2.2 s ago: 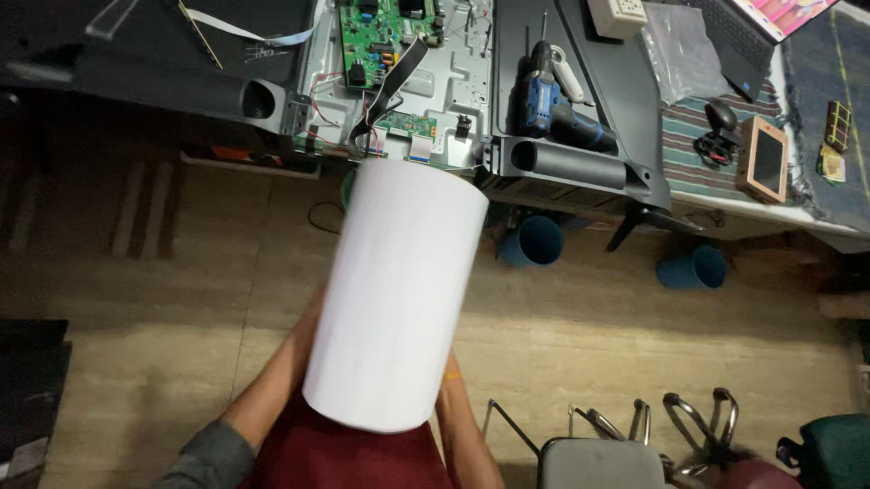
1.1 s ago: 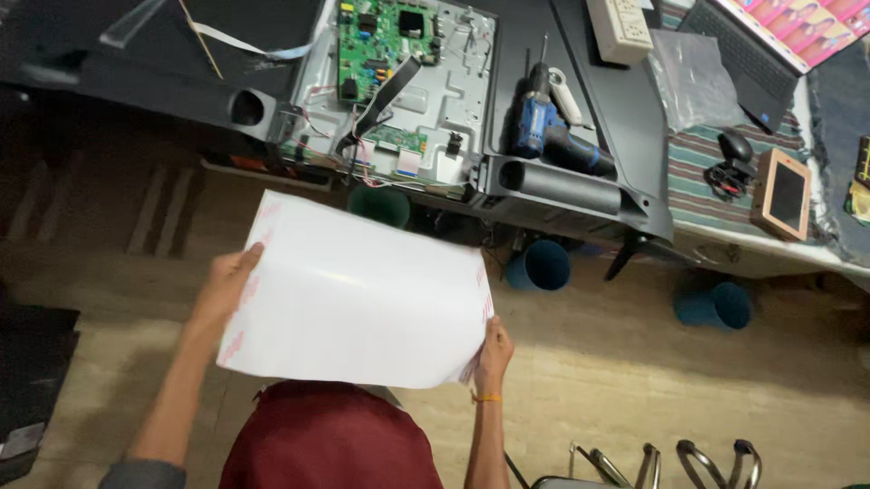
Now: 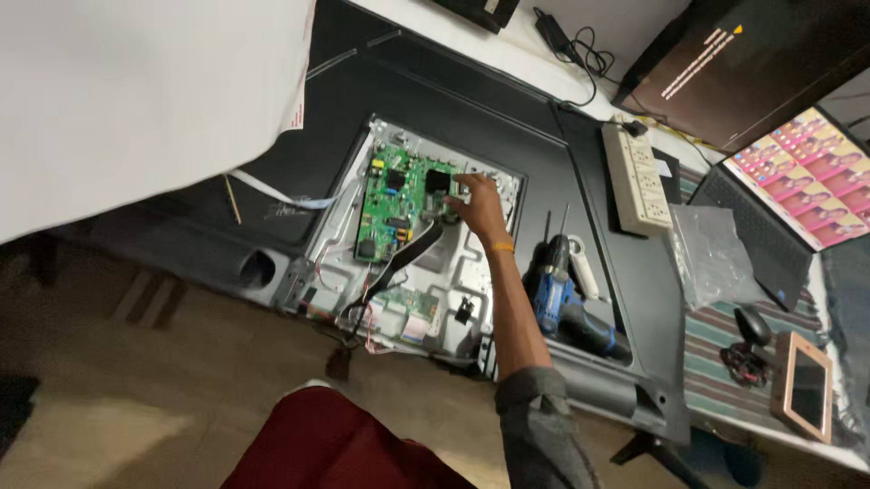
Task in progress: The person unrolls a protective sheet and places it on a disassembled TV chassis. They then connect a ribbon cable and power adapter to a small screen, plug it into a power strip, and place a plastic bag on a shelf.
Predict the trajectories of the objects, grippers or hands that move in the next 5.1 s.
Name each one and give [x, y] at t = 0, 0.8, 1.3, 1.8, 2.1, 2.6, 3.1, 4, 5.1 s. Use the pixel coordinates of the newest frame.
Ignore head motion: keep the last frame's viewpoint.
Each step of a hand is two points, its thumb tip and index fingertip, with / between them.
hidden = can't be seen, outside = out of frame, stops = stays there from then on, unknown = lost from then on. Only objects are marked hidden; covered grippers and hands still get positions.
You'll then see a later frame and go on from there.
white protective sheet with red print: [136, 95] [230, 77] [442, 133] [331, 215] [323, 230] [344, 196] [353, 190] [379, 218] [377, 226]
green main circuit board: [404, 201] [456, 200] [546, 342] [536, 340] [536, 332] [524, 342] [507, 326] [498, 269] [448, 226]
left hand: [69, 70]/[106, 80] [209, 1]/[232, 18] [405, 52]/[425, 64] [244, 160]/[250, 169] [232, 180]/[232, 186] [458, 213]/[457, 187] [527, 146]/[528, 151] [496, 193]/[493, 182] [384, 306]/[368, 302]
right hand: [444, 198]/[455, 175] [492, 228]/[509, 194] [547, 337]/[585, 340] [552, 342]/[589, 345] [552, 337]/[587, 339] [550, 343]/[583, 346] [525, 327]/[560, 329] [518, 286]/[547, 265] [494, 269]/[504, 261]

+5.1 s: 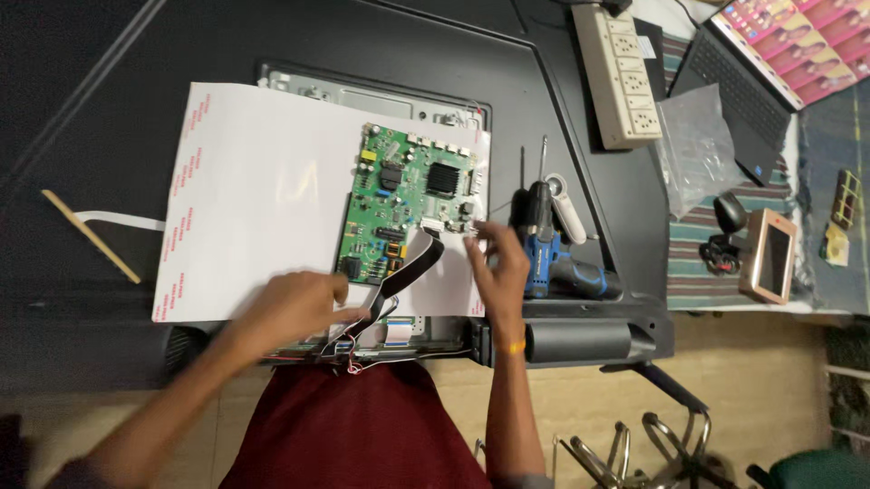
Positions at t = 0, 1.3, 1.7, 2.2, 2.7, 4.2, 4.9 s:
black ribbon cable: [405, 274] [405, 274] [387, 286] [430, 294] [451, 272] [442, 257] [445, 268]
blue and black cordless drill: [546, 255] [546, 255] [546, 255] [546, 255] [546, 255] [676, 262] [704, 272]
white handheld magnifier: [567, 209] [567, 209] [567, 209] [567, 209] [567, 209] [567, 209] [540, 214]
red, white and black wire bundle: [351, 346] [332, 349] [334, 351] [335, 339] [322, 345] stops
left hand: [352, 307]/[332, 304] [298, 350]/[306, 334] [320, 367]/[329, 341] [307, 344]/[320, 330] [456, 356]/[495, 308] [471, 268]/[460, 238] [490, 271]/[480, 242]
right hand: [468, 238]/[477, 224] [366, 329]/[396, 306] [356, 325]/[362, 321] [432, 322]/[437, 321] [491, 336]/[493, 319] [665, 294]/[686, 268] [535, 229]/[534, 200]

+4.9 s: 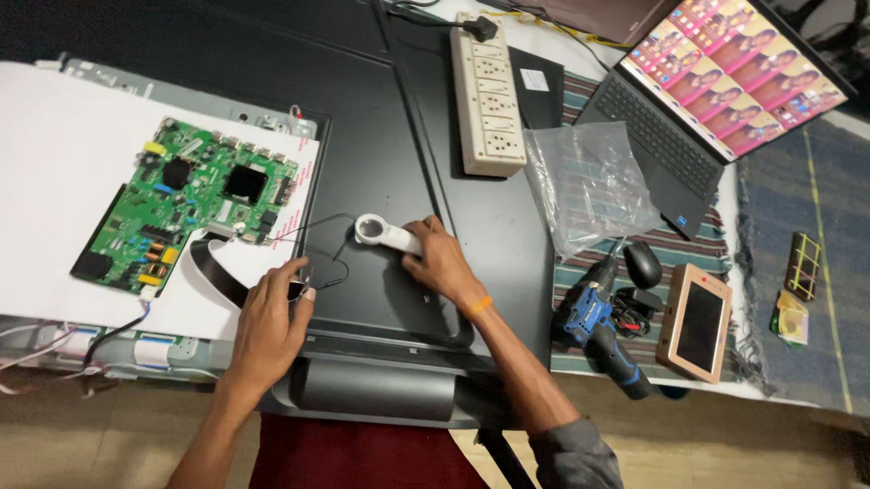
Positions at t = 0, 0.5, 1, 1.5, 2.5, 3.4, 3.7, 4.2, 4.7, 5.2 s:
black ribbon cable: [222, 276] [211, 283] [252, 291] [294, 285] [227, 254] [223, 292] [223, 292] [227, 286] [229, 295] [247, 301]
white handheld magnifier: [389, 235] [462, 219] [605, 192] [608, 200] stops
small peach-framed screen: [697, 323] [697, 323] [697, 323] [699, 328] [518, 235] [382, 229] [373, 279] [405, 288] [442, 308] [422, 311]
left hand: [308, 291]/[301, 258] [298, 291]/[292, 264] [262, 293]/[267, 281] [339, 310]/[351, 284] [326, 263]/[322, 239] [326, 228]/[336, 243] [343, 268]/[365, 269] [292, 399]/[328, 349] [264, 405]/[294, 371] [251, 414]/[264, 399]
right hand: [404, 257]/[403, 225] [457, 254]/[474, 225] [590, 199]/[613, 199] [668, 313]/[696, 327] [550, 246]/[515, 235] [396, 324]/[451, 255] [350, 362]/[371, 258] [389, 346]/[421, 254] [418, 362]/[461, 274] [409, 365]/[454, 277]

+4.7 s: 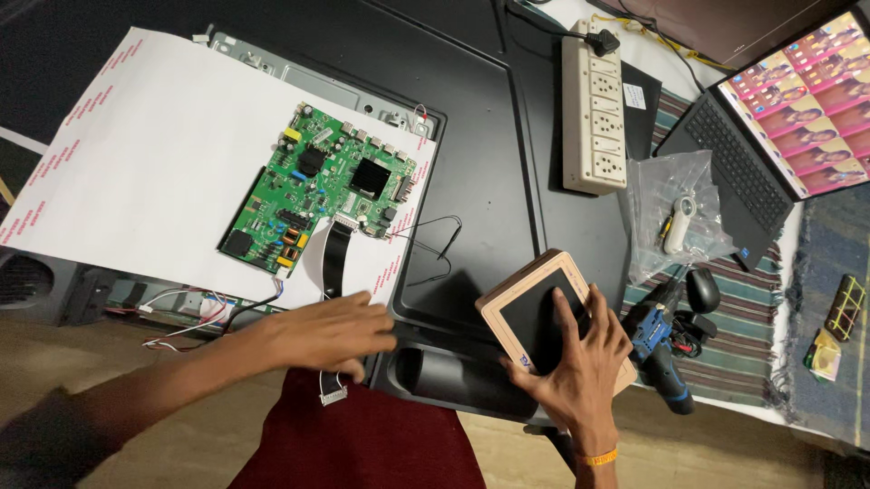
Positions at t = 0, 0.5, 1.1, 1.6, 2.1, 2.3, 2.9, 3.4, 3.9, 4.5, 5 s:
black ribbon cable: [333, 278] [334, 280] [335, 245] [366, 245] [363, 244] [359, 245] [363, 250] [366, 254] [360, 248] [360, 250] [355, 244]
small peach-framed screen: [555, 329] [541, 328] [535, 322] [557, 310] [522, 294] [521, 290] [529, 294] [527, 289] [520, 291] [520, 290] [513, 284]
left hand: [355, 380]/[382, 352] [333, 382]/[343, 370] [410, 337]/[396, 293] [470, 244]/[465, 241] [471, 278]/[465, 273] [468, 284]/[463, 275] [465, 290]/[462, 288] [466, 284]/[460, 279] [451, 288]/[448, 285] [458, 283]/[452, 281] [445, 278]/[445, 278]
right hand: [503, 363]/[558, 292] [496, 365]/[552, 294] [491, 360]/[542, 286] [510, 350]/[556, 275] [502, 341]/[517, 272] [504, 339]/[520, 268] [503, 344]/[514, 274] [500, 334]/[512, 265] [490, 344]/[500, 272] [492, 338]/[499, 271] [483, 334]/[487, 262]

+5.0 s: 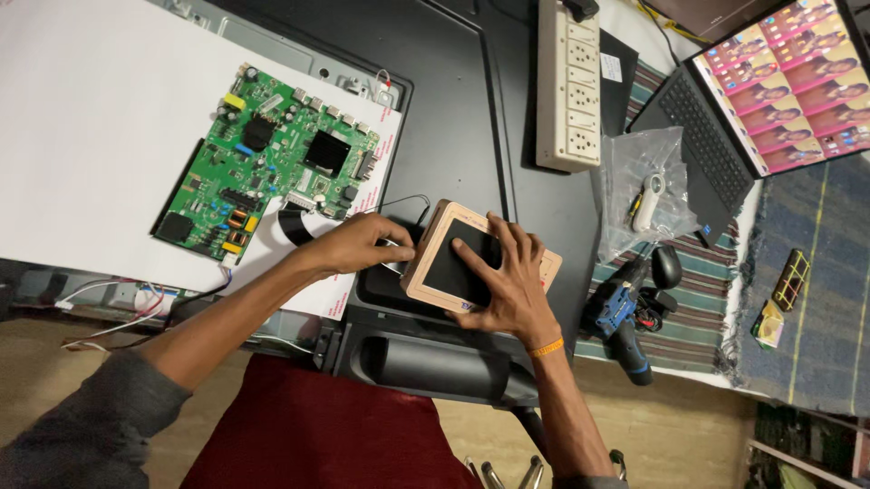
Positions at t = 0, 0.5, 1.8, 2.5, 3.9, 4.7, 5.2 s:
black ribbon cable: [299, 231] [278, 226] stops
small peach-framed screen: [480, 265] [506, 236] [497, 242] stops
thin black power lead: [415, 198] [408, 197] [344, 110] [446, 169] [422, 173] stops
left hand: [411, 259]/[411, 258] [398, 191]/[399, 184] [312, 121]/[320, 112] [433, 190]/[435, 157] outside outside [19, 68]/[29, 78]
right hand: [449, 314]/[453, 242] [480, 287]/[477, 213] [398, 226]/[409, 213] [490, 155]/[500, 147] [268, 264]/[331, 141] [325, 323]/[328, 309] [259, 322]/[273, 306]

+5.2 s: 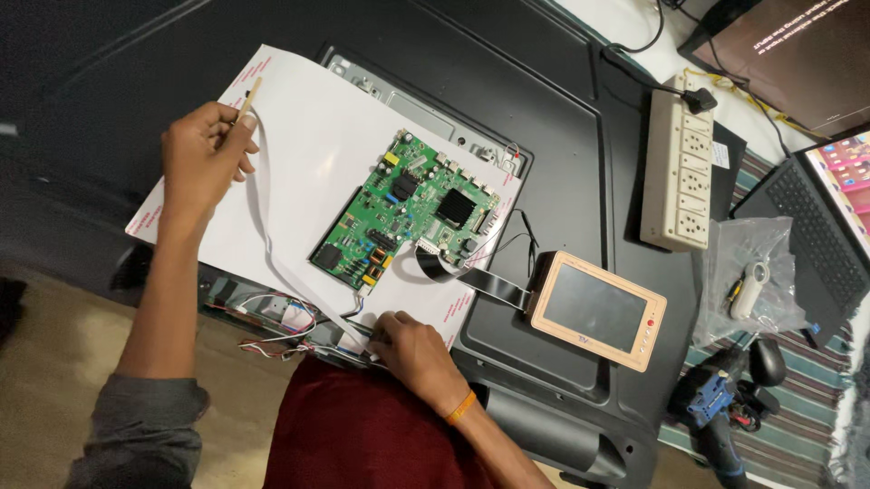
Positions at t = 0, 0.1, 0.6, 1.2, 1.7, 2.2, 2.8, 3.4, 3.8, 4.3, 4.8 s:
yellow strip board with white ribbon cable: [245, 106] [240, 109] [221, 111] [154, 164] [217, 155] [239, 156] [230, 175] [298, 223] [273, 227] [249, 233] [218, 269]
left hand: [252, 120]/[253, 126] [246, 124]/[248, 130] [231, 123]/[237, 132] [176, 173]/[189, 180] [230, 144]/[234, 144] [244, 160]/[237, 137] [258, 185]/[263, 199] [313, 226]/[317, 234] [282, 202]/[295, 223] [269, 208]/[276, 237] [239, 242]/[250, 272]
right hand: [369, 347]/[381, 334] [369, 343]/[375, 333] [366, 376]/[361, 364] [461, 315]/[465, 307] [475, 256]/[471, 249] [479, 232]/[478, 223] [474, 272]/[480, 262] [484, 246]/[484, 232] [498, 230]/[493, 231] [494, 224]/[489, 210] [475, 217]/[470, 216]

